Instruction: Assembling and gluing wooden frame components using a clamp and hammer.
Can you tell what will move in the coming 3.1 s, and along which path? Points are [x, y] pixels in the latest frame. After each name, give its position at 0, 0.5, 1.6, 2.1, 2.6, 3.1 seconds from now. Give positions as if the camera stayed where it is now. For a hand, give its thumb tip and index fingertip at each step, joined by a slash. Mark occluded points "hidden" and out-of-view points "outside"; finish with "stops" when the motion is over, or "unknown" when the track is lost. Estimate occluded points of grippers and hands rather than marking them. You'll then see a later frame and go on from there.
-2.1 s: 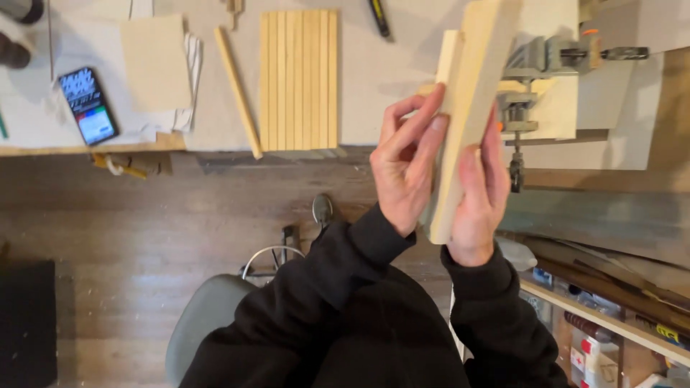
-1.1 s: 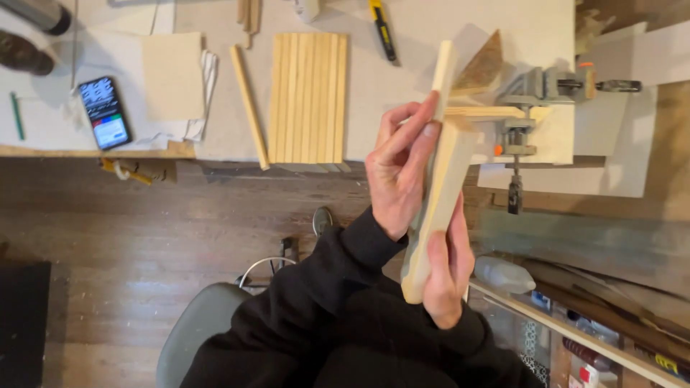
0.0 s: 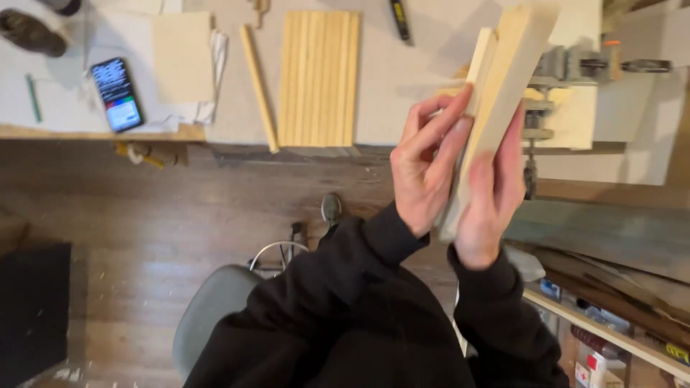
thin mitered wooden frame strip: [465, 121] [457, 125] [472, 161] [460, 163] [454, 174] [450, 162]
wooden sanding block: [496, 116] [482, 99] [548, 237] [489, 163] [511, 222] [468, 258]
left hand: [459, 128]/[461, 98] [453, 118]/[453, 82] [447, 135]/[478, 102] [449, 143]/[469, 119] [441, 151]/[463, 116] [436, 150]/[461, 117]
right hand: [476, 167]/[503, 119] [471, 160]/[506, 108] [535, 264]/[572, 228] [484, 201]/[487, 182] [484, 257]/[463, 241] [566, 288]/[479, 219]

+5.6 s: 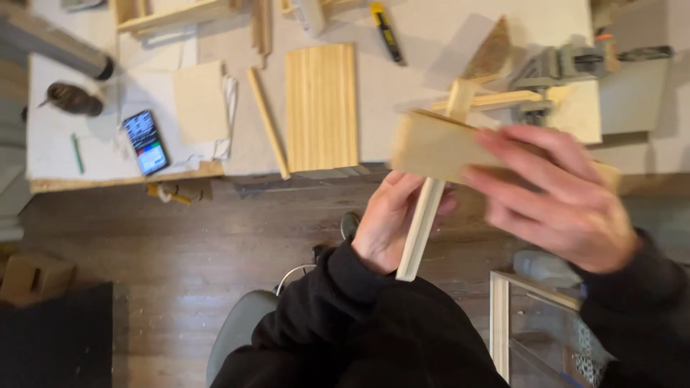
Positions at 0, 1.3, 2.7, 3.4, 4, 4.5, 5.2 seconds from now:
thin mitered wooden frame strip: [433, 185] [435, 193] [438, 159] [443, 171] [439, 181] [453, 181] [472, 203]
wooden sanding block: [501, 162] [520, 130] [479, 196] [472, 200] [470, 207] [498, 156] [630, 194]
left hand: [416, 160]/[435, 140] [416, 187]/[437, 174] [430, 156]/[440, 115] [439, 168]/[447, 126] [435, 171]/[443, 131] [446, 180]/[454, 144] [450, 176]/[481, 146]
right hand: [558, 271]/[479, 201] [549, 216]/[485, 158] [495, 229]/[513, 180] [491, 226]/[507, 178] [484, 226]/[492, 183] [504, 202]/[519, 157] outside/[678, 134]

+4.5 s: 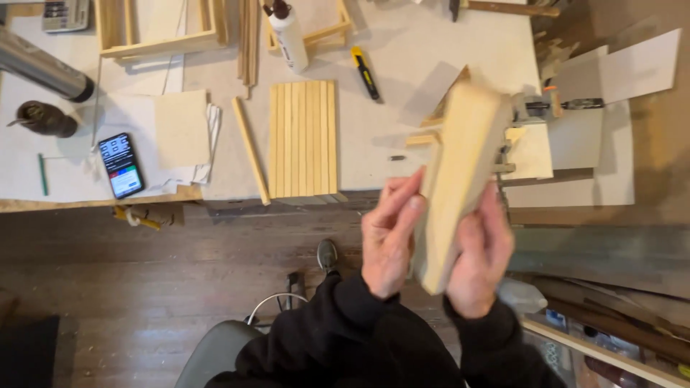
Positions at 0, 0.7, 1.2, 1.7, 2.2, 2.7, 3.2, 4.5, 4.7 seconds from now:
thin mitered wooden frame strip: [424, 205] [440, 223] [455, 233] [430, 215] [430, 226] [414, 221] [420, 216] [419, 221] [430, 223]
wooden sanding block: [461, 183] [568, 214] [556, 221] [448, 202] [504, 211] [464, 273] [446, 266] [440, 271] [450, 233]
left hand: [418, 204]/[423, 173] [420, 200]/[445, 174] [432, 209]/[454, 181] [419, 196]/[439, 180] [417, 209]/[435, 194] [403, 200]/[425, 170] [407, 199]/[422, 172] [409, 205]/[429, 174] [417, 210]/[436, 175]
right hand: [469, 223]/[479, 184] [634, 198]/[597, 164] [596, 244]/[580, 195] [452, 243]/[441, 225] [501, 228]/[470, 219] [473, 293]/[450, 274] [451, 290]/[423, 274] [443, 297]/[417, 275] [497, 269]/[447, 237]

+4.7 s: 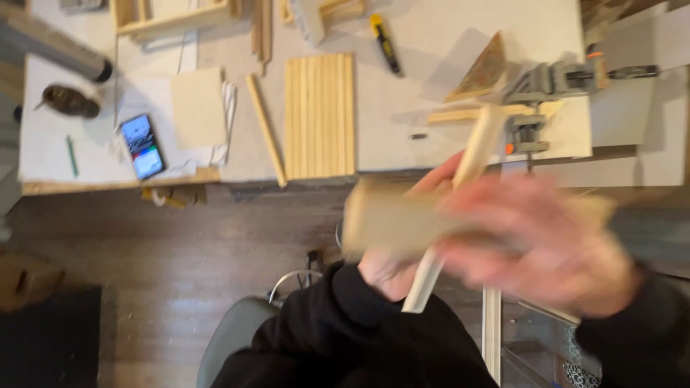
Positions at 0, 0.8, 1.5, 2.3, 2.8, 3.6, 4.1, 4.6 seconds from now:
thin mitered wooden frame strip: [452, 210] [452, 208] [431, 210] [443, 201] [429, 191] [428, 190] [444, 189] [460, 191]
wooden sanding block: [474, 224] [523, 197] [462, 237] [514, 191] [472, 274] [474, 271] [483, 255] [491, 239]
left hand: [438, 196]/[461, 157] [435, 191]/[461, 158] [427, 192]/[443, 152] [426, 196]/[446, 153] [408, 172]/[431, 140] [409, 177]/[432, 141] [421, 175]/[439, 131] [452, 179]/[455, 137]
right hand: [528, 266]/[471, 229] [487, 269]/[475, 256] [452, 304]/[422, 288] [460, 316]/[418, 302] [485, 313]/[442, 295] [489, 313]/[455, 297] unknown

